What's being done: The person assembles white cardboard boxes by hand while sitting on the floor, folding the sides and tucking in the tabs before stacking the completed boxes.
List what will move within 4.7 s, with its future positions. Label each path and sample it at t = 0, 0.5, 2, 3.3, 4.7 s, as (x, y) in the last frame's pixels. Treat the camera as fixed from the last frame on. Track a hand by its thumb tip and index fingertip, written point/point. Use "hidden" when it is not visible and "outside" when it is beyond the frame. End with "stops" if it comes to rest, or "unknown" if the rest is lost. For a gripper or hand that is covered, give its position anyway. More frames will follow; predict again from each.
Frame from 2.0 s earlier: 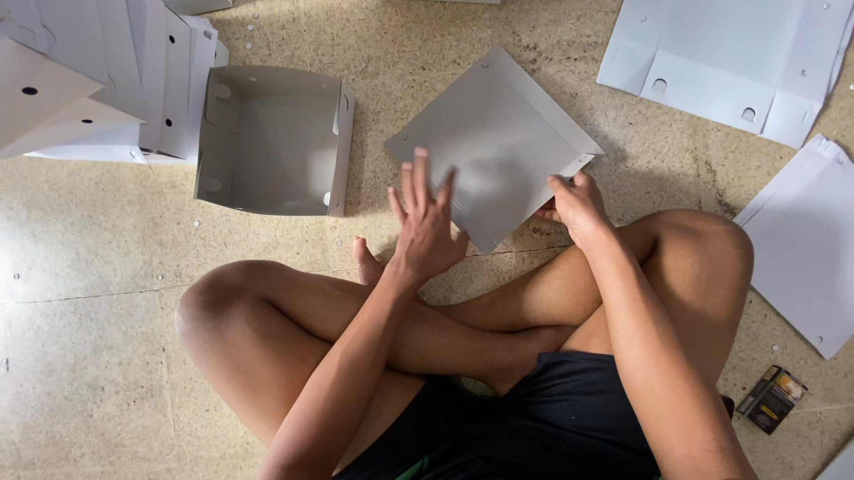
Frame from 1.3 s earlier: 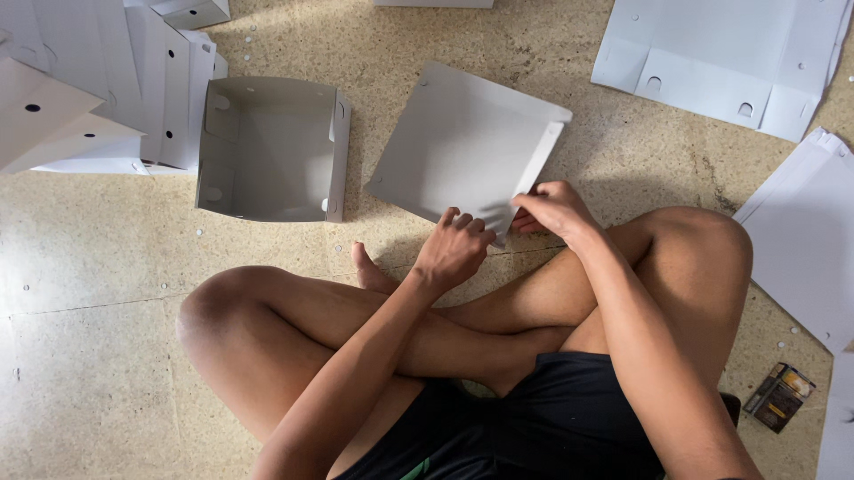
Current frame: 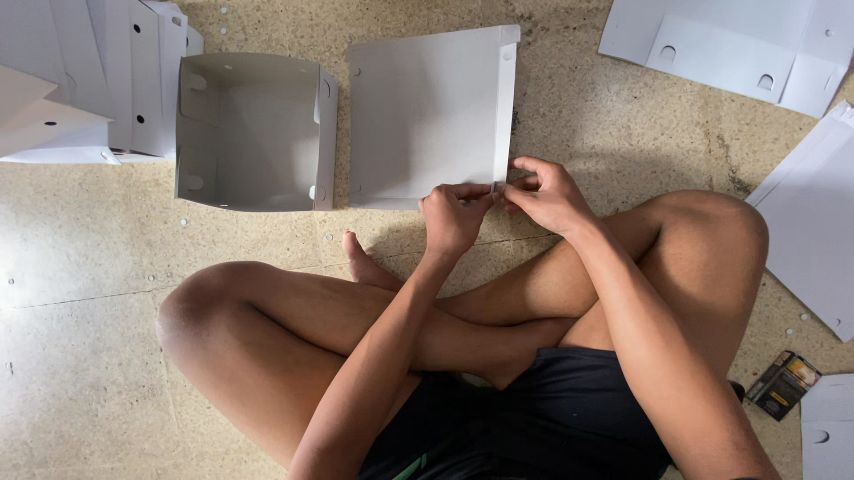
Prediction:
shallow white cardboard box lid: (431, 120) (429, 118) (418, 133) (462, 181) (453, 194)
left hand: (493, 196)/(493, 189) (494, 194)/(493, 184) (486, 194)/(491, 184) (530, 136)/(529, 128) (522, 145)/(520, 137)
right hand: (498, 188)/(499, 171) (500, 185)/(507, 164) (491, 194)/(489, 180) (533, 149)/(528, 150) (529, 146)/(530, 142)

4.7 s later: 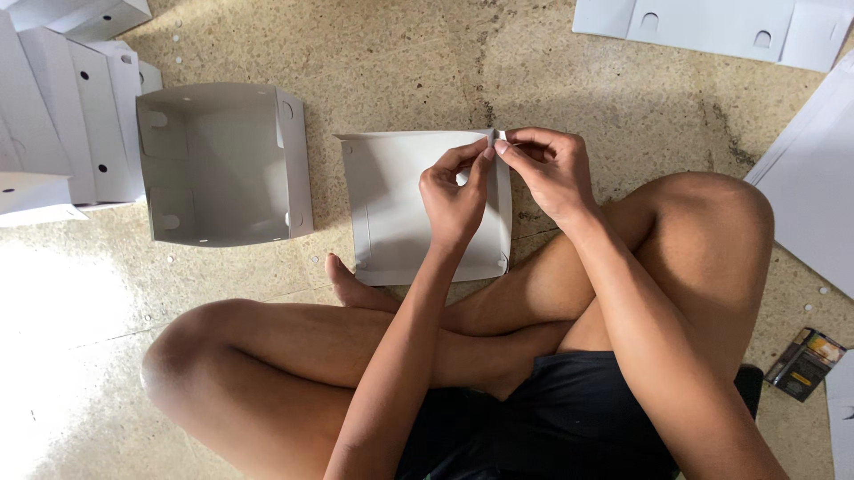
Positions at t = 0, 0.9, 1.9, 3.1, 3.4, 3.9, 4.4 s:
shallow white cardboard box lid: (427, 207) (426, 205) (421, 204) (388, 184) (379, 199) (424, 197) (458, 199)
left hand: (492, 148)/(489, 140) (482, 149)/(487, 142) (483, 138)/(481, 129) (447, 264)/(441, 254) (437, 263)/(432, 258) (457, 281)/(443, 248) (505, 281)/(505, 276)
right hand: (502, 147)/(503, 142) (499, 146)/(497, 138) (490, 157)/(481, 139) (504, 296)/(510, 280) (511, 241)/(529, 218) (502, 209)/(500, 200) (505, 250)/(500, 245)

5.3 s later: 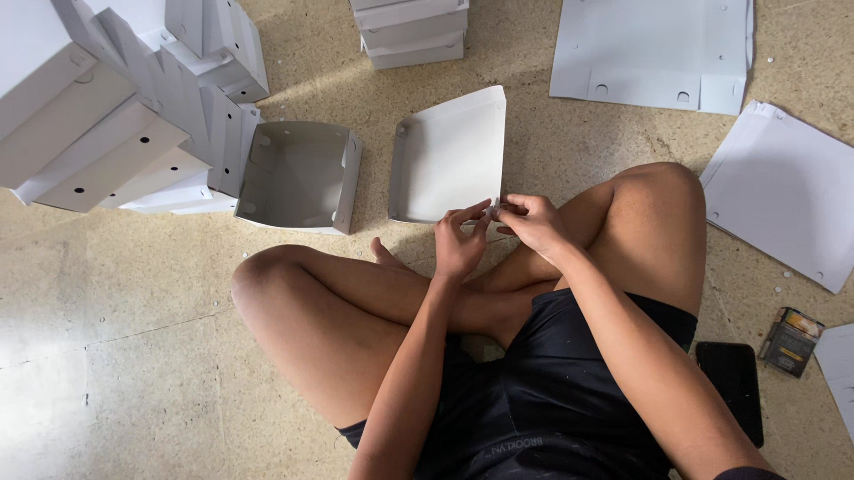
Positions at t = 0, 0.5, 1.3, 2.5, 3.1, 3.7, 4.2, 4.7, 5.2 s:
shallow white cardboard box lid: (448, 160) (444, 155) (437, 155) (435, 157) (433, 157) (435, 163) (438, 193) (442, 186) (433, 183)
left hand: (485, 216)/(489, 202) (480, 212)/(486, 207) (485, 211)/(488, 209) (487, 215)/(488, 213) (482, 216)/(486, 210) (483, 217)/(486, 205) (485, 240)/(486, 231) (501, 109)/(475, 152) (484, 152)/(483, 148)
right hand: (489, 211)/(490, 195) (491, 212)/(497, 191) (491, 213)/(495, 191) (491, 215)/(497, 203) (492, 215)/(496, 197) (487, 217)/(488, 204) (488, 200)/(499, 196) (495, 167)/(496, 150) (490, 148)/(490, 154)

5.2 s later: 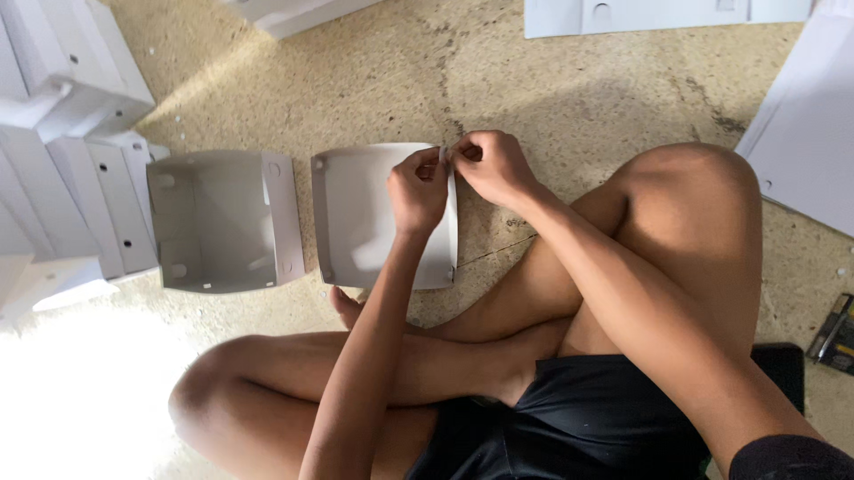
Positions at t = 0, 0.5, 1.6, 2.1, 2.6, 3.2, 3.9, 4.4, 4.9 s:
shallow white cardboard box lid: (384, 216) (380, 218) (383, 224) (417, 204) (403, 216) (411, 201) (402, 199) (403, 190) (394, 198)
left hand: (442, 159)/(441, 151) (438, 160)/(437, 155) (434, 215)/(399, 185) (416, 267)/(362, 250) (395, 292)/(374, 283) (394, 262)/(377, 254) (376, 254)/(381, 255) (413, 262)/(391, 253) (334, 196)/(290, 174)
right hand: (449, 154)/(452, 158) (444, 157)/(445, 162) (459, 172)/(469, 164) (477, 268)/(483, 219) (488, 247)/(487, 247) (495, 247)/(492, 253) (473, 245)/(477, 234) (489, 227)/(493, 220) (448, 154)/(467, 124)

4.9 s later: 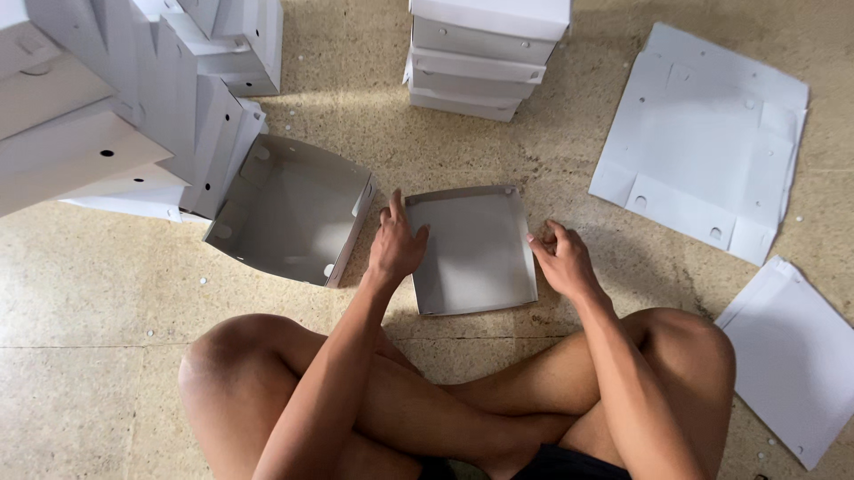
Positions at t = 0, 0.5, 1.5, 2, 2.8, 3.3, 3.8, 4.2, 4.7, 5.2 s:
shallow white cardboard box lid: (471, 251) (480, 275) (470, 274) (504, 256) (490, 187) (525, 145) (484, 199) (478, 200) (480, 207) (478, 199)
deep white cardboard box base: (290, 209) (290, 209) (290, 209) (318, 206) (452, 245) (460, 224) (472, 242) (471, 243) (474, 242) (480, 227)
left hand: (425, 228)/(396, 195) (426, 217)/(424, 217) (429, 232)/(413, 202) (386, 221)/(385, 213) (493, 323)/(402, 247) (468, 304)/(411, 254) (446, 288)/(402, 246) (422, 254)/(390, 208) (416, 249)/(399, 211) (435, 268)/(406, 218)
right hand: (529, 237)/(545, 223) (524, 211)/(538, 182) (520, 228)/(529, 216) (585, 241)/(586, 238) (524, 253)/(530, 213) (565, 216)/(576, 208) (511, 291)/(513, 259) (506, 299)/(500, 261) (500, 327)/(501, 272) (514, 297)/(524, 250)

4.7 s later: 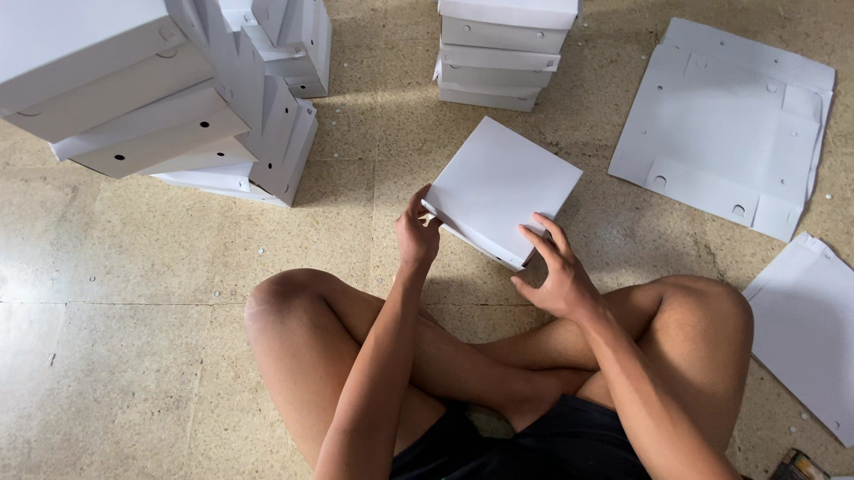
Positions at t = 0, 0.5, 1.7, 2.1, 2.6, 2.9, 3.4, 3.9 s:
shallow white cardboard box lid: (503, 188) (502, 181) (485, 231) (489, 229) outside outside outside outside
deep white cardboard box base: (495, 209) (501, 198) (491, 239) (493, 241) outside outside outside outside
left hand: (443, 220)/(429, 186) (460, 235)/(435, 189) (483, 210)/(466, 172) (475, 230)/(451, 239) outside outside (625, 231)/(645, 198) (638, 193)/(653, 184)
right hand: (518, 281)/(519, 229) (532, 258)/(541, 214) (527, 217)/(543, 175) (542, 207)/(546, 209) outside outside (695, 212)/(720, 190) (707, 220)/(727, 198)

